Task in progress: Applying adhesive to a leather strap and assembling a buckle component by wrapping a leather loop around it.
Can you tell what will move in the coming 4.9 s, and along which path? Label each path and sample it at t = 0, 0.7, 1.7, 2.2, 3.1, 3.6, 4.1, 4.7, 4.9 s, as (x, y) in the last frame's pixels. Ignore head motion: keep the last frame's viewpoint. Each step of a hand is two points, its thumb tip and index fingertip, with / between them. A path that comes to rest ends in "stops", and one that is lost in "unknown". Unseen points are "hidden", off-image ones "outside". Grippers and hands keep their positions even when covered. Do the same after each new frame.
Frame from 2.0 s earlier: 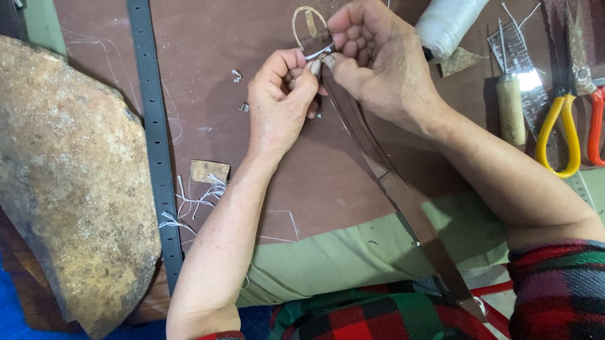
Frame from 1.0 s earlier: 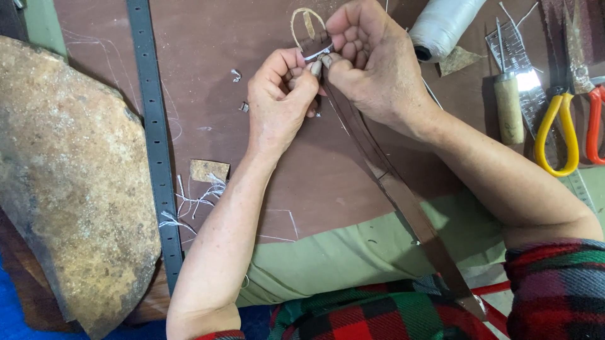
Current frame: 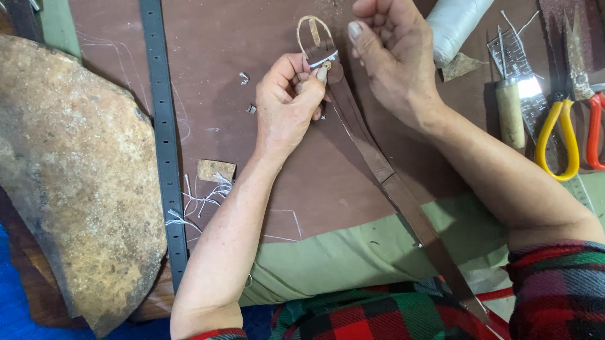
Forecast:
right hand: (352, 28)/(356, 13) (359, 22)/(352, 27) (347, 37)/(335, 31) (333, 71)/(329, 62) (338, 73)/(329, 63) stops

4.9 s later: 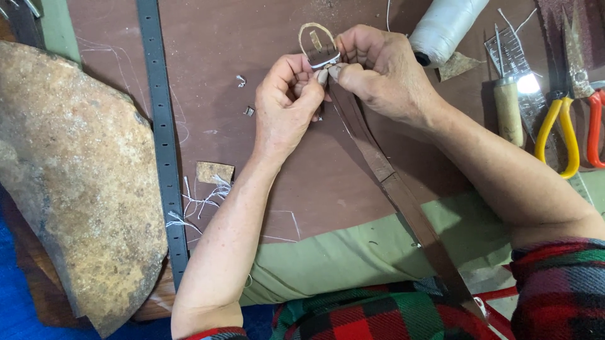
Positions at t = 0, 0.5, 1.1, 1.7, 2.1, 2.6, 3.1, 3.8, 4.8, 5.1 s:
right hand: (336, 72)/(327, 61) (337, 73)/(327, 62) (338, 72)/(326, 61) (337, 68)/(336, 63) (333, 70)/(332, 64) (347, 34)/(342, 39) (349, 44)/(336, 38) (341, 43)/(337, 45) (320, 82)/(334, 62) (324, 76)/(334, 61)

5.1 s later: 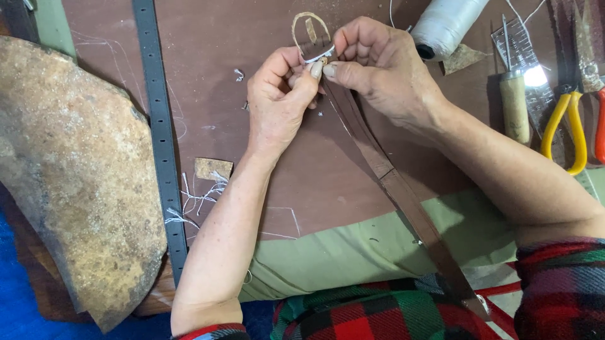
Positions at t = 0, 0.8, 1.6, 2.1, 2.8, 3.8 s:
right hand: (323, 70)/(333, 53) (330, 73)/(331, 57) (341, 39)/(339, 36) (351, 51)/(332, 42) (352, 23)/(351, 24) (343, 41)/(336, 45)

